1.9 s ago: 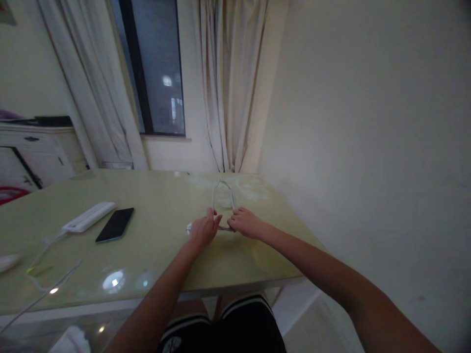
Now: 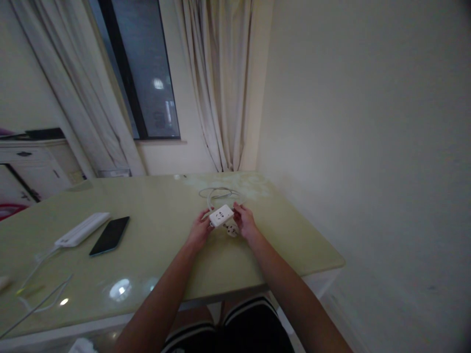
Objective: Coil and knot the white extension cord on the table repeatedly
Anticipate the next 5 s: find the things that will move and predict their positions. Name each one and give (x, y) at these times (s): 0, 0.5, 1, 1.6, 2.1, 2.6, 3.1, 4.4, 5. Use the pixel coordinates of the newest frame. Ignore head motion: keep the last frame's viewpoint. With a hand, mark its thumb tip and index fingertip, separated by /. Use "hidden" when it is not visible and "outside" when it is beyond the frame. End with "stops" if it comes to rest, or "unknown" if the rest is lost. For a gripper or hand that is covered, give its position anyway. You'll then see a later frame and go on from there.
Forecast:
white extension cord: (220, 203) (219, 207) (218, 210) (220, 210) (217, 209) (216, 211) (216, 212) (221, 221) (219, 218)
right hand: (233, 202)/(236, 208) (226, 210)/(232, 212) (224, 218)/(229, 218) (220, 227)/(224, 223) (224, 227)/(228, 220) (227, 226)/(233, 220) (225, 227)/(228, 222) (232, 219)/(228, 219) (240, 205)/(239, 203)

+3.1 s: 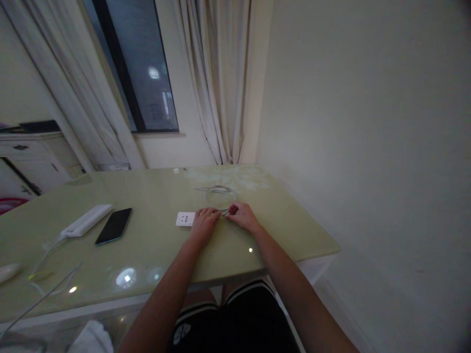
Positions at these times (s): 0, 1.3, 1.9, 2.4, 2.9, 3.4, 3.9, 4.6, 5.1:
white extension cord: (217, 203) (222, 211) (220, 208) (196, 204) (158, 200) (153, 205) (153, 205) (218, 205) (217, 204)
left hand: (216, 218)/(222, 214) (232, 228)/(226, 203) (233, 220)/(231, 214) (185, 218)/(191, 212) (148, 207)/(157, 210) (214, 207)/(215, 201) (179, 212)/(171, 199) (214, 215)/(213, 208) (206, 208)/(202, 216)
right hand: (226, 217)/(229, 213) (232, 209)/(228, 209) (240, 196)/(239, 194) (241, 196)/(239, 197) (233, 200)/(232, 201) (220, 203)/(220, 204) (233, 198)/(236, 203) (229, 200)/(230, 199) (214, 216)/(220, 219)

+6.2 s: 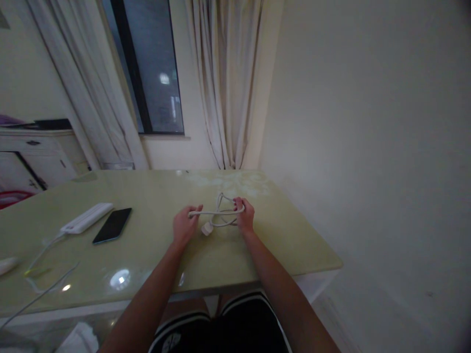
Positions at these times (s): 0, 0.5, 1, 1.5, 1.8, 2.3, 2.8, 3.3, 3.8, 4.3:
white extension cord: (219, 213) (218, 205) (231, 216) (229, 197) (224, 205) (221, 218) (212, 223) (211, 221) (225, 210) (223, 210)
left hand: (199, 206)/(197, 210) (221, 193)/(221, 196) (273, 214)/(276, 218) (231, 206)/(229, 208) (234, 212)/(228, 214) (215, 224)/(211, 212) (209, 235)/(211, 200) (198, 228)/(206, 212) (175, 203)/(168, 199) (212, 222)/(220, 218)
right hand: (237, 199)/(232, 201) (239, 215)/(238, 204) (253, 197)/(248, 198) (240, 156)/(243, 167) (247, 171)/(244, 183) (233, 197)/(231, 200) (219, 208)/(218, 211) (210, 212)/(210, 220) (268, 196)/(260, 197) (251, 191)/(246, 195)

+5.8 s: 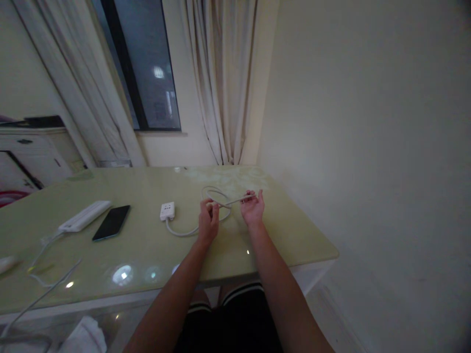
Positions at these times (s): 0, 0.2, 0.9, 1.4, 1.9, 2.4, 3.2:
white extension cord: (213, 209) (216, 205) (210, 205) (205, 208) (206, 210) (199, 214) (206, 224)
left hand: (217, 205)/(214, 202) (216, 206)/(212, 200) (201, 202)/(200, 200) (218, 207)/(214, 197) (209, 203)/(209, 207) (212, 202)/(211, 199) (183, 212)/(182, 205)
right hand: (256, 188)/(250, 195) (249, 188)/(246, 193) (237, 190)/(232, 194) (226, 196)/(221, 197) (231, 194)/(234, 192) (214, 208)/(214, 199) (223, 204)/(229, 202)

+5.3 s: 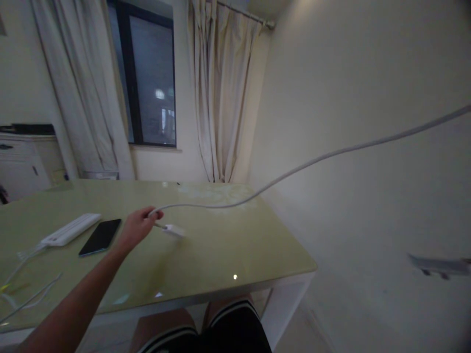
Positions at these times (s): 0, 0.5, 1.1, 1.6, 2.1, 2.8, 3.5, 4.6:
white extension cord: (261, 190) (270, 237) (226, 189) (220, 195) (210, 221) (219, 206) (207, 222) (210, 218)
left hand: (162, 214)/(164, 218) (151, 210)/(146, 211) (195, 193)/(194, 190) (197, 209)/(191, 214) (195, 195)/(194, 196) (179, 179)/(175, 181) (207, 227)/(200, 238) (212, 217)/(217, 224)

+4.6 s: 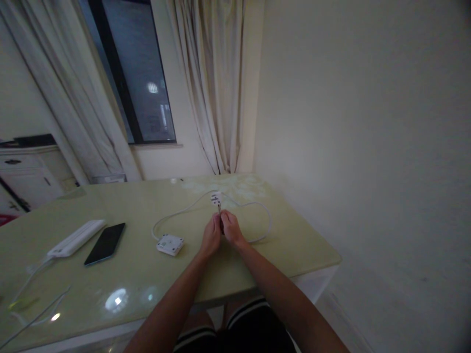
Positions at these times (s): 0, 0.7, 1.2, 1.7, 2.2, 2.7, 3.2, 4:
white extension cord: (215, 214) (216, 215) (201, 211) (206, 214) (207, 216) (196, 219) (200, 226) (209, 214)
left hand: (218, 213)/(224, 219) (224, 221)/(224, 230) (187, 189)/(186, 200) (198, 190)/(207, 205) (214, 208)/(205, 206) (191, 191)/(189, 207) (210, 201)/(211, 212) (208, 207)/(208, 216)
right hand: (221, 209)/(220, 220) (224, 216)/(218, 214) (202, 239)/(198, 230) (200, 245)/(212, 243) (212, 240)/(221, 245) (205, 237)/(210, 233) (198, 255)/(203, 253) (230, 193)/(223, 199)

